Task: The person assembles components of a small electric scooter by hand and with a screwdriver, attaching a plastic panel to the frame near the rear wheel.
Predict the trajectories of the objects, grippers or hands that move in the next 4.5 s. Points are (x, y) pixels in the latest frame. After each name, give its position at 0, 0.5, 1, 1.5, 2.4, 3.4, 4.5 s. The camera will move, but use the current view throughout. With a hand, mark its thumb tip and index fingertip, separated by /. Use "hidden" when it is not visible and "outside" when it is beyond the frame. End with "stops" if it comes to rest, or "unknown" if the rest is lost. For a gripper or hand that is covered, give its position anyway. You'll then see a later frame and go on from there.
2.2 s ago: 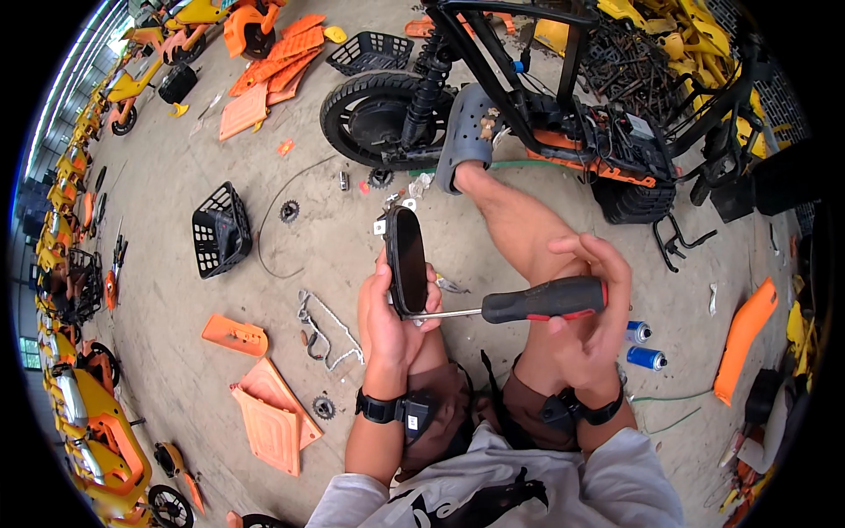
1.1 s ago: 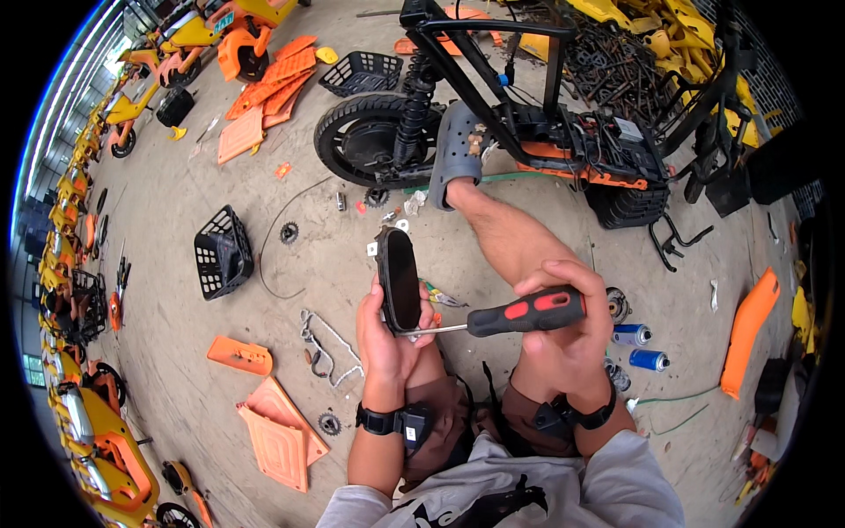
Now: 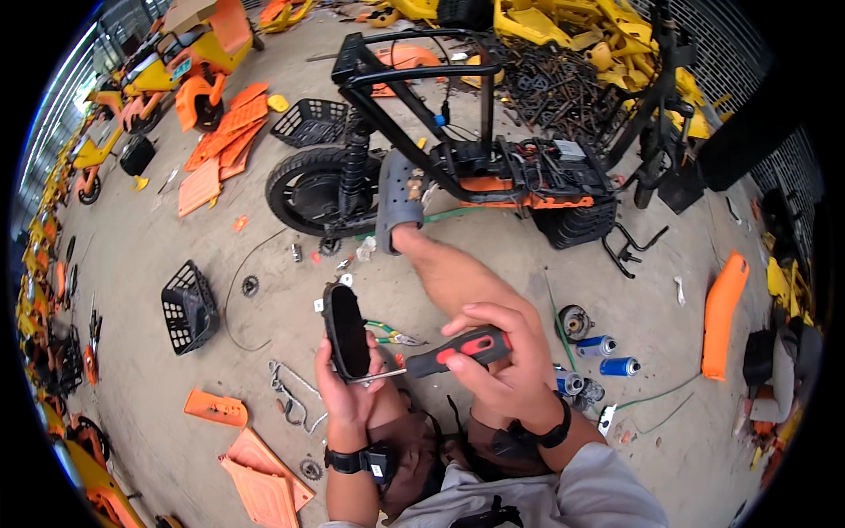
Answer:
black oval display module: (346, 330) (356, 329) (360, 325) (359, 325) (370, 315) (373, 315) (350, 325)
black and red screwdriver: (441, 358) (452, 357) (456, 358) (454, 358) (463, 352) (440, 366) (451, 355)
left hand: (320, 341)/(361, 331) (329, 335)/(374, 327) (333, 332)/(376, 327) (333, 332)/(373, 322) (350, 319)/(389, 324) (355, 316)/(385, 319) (327, 333)/(364, 318)
right hand: (455, 376)/(464, 311) (469, 361)/(486, 304) (475, 370)/(491, 316) (476, 367)/(491, 319) (494, 359)/(510, 310) (483, 360)/(486, 309) (521, 337)/(507, 307)

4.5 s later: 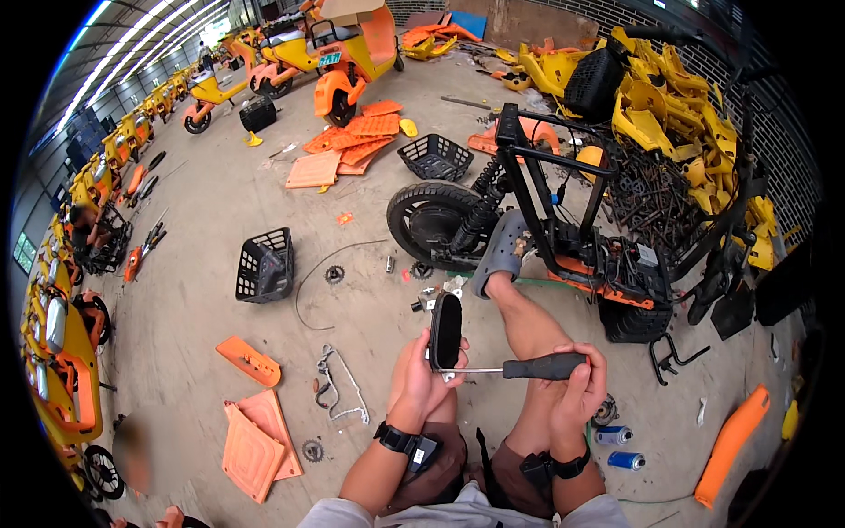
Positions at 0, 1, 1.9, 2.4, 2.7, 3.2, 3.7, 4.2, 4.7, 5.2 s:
black oval display module: (445, 331) (447, 333) (463, 309) (446, 307) (455, 296) (444, 306) (472, 313) (461, 320) (460, 327) (458, 327)
black and red screwdriver: (528, 368) (527, 366) (576, 365) (561, 374) (563, 353) (533, 340) (565, 338) (548, 356) (539, 365) (537, 364)
left hand: (424, 330)/(458, 330) (425, 332)/(461, 336) (438, 304)/(475, 309) (423, 302)/(460, 306) (433, 290)/(469, 294) (425, 308)/(452, 312) (452, 306)/(476, 301) (441, 316)/(471, 319) (441, 324)/(473, 330) (438, 324)/(472, 331)
right hand: (582, 366)/(577, 345) (582, 365)/(577, 344) (639, 368)/(635, 338) (622, 381)/(620, 350) (624, 362)/(616, 333) (589, 336)/(583, 318) (625, 339)/(618, 312) (606, 356)/(600, 331) (594, 369)/(593, 341) (592, 369)/(589, 343)

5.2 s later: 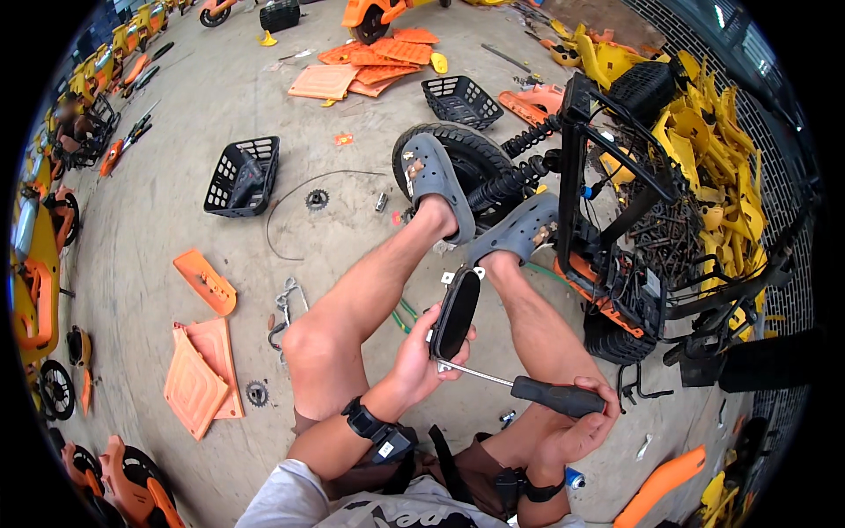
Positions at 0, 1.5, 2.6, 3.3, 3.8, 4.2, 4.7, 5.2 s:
black oval display module: (456, 314) (475, 310) (434, 305) (445, 313) (445, 316) (447, 318) stops
black and red screwdriver: (540, 392) (546, 391) (508, 384) (522, 387) (516, 391) (521, 382) (517, 386) (517, 388)
left hand: (433, 305)/(470, 323) (457, 304)/(481, 307) (414, 296)/(452, 321) (425, 304)/(454, 315) (429, 307)/(451, 316) (431, 309)/(455, 319) (431, 311)/(455, 322) (430, 312)/(454, 326)
right hand: (600, 422)/(601, 385) (603, 416)/(614, 387) (561, 414)/(573, 379) (569, 417)/(585, 380) (562, 417)/(570, 382) (573, 407)/(581, 373) (553, 409)/(574, 377) (551, 414)/(564, 379)

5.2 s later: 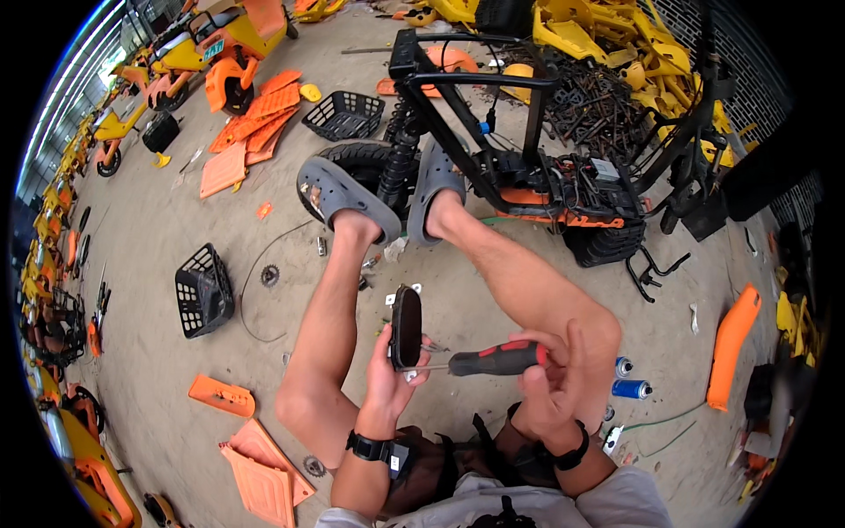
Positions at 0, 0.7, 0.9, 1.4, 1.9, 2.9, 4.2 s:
black oval display module: (407, 327) (400, 328) (404, 328) (421, 322) (424, 313) (407, 334) (413, 337)
black and red screwdriver: (482, 362) (477, 366) (475, 367) (477, 359) (503, 340) (517, 360) (487, 366)
left hand: (384, 328)/(413, 328) (374, 326)/(417, 334) (389, 327)/(421, 338) (403, 324)/(425, 322) (409, 320)/(416, 306) (383, 332)/(423, 327) (398, 332)/(410, 335)
right hand: (531, 369)/(528, 327) (511, 371)/(509, 338) (508, 373)/(508, 347) (531, 358)/(528, 323) (552, 327)/(547, 307) (572, 366)/(572, 332) (503, 367)/(515, 340)

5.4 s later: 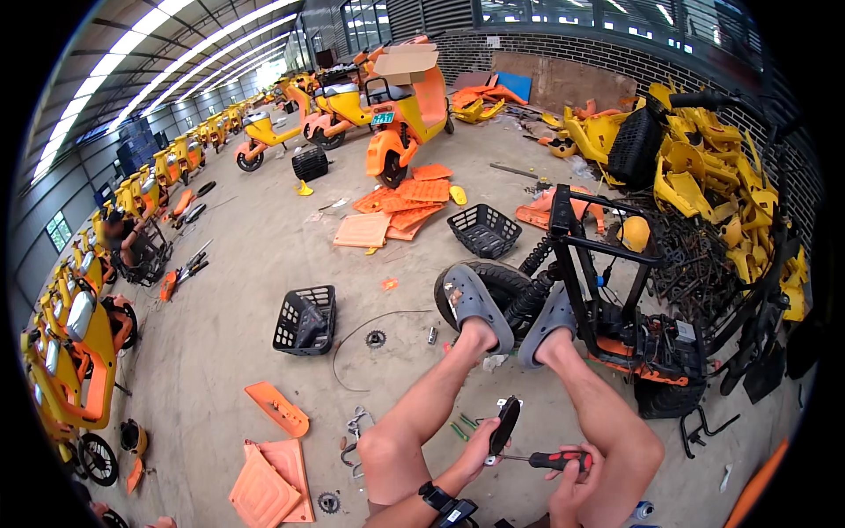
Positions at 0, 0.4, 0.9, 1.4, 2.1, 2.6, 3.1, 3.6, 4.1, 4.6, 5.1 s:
left hand: (490, 418)/(504, 429) (475, 414)/(501, 427) (477, 415)/(503, 428) (479, 416)/(503, 431) (478, 415)/(502, 427) (483, 420)/(498, 430) (490, 415)/(502, 424) (492, 418)/(504, 425) (496, 422)/(508, 429) (479, 423)/(491, 423) (483, 418)/(493, 415)
right hand: (575, 463)/(587, 444) (583, 470)/(595, 449) (584, 469)/(597, 448) (585, 466)/(598, 446) (589, 466)/(601, 449) (583, 462)/(592, 445) (583, 448)/(590, 427) (579, 445)/(586, 432) (575, 452)/(585, 431) (573, 455)/(584, 432) (583, 451)/(595, 431)

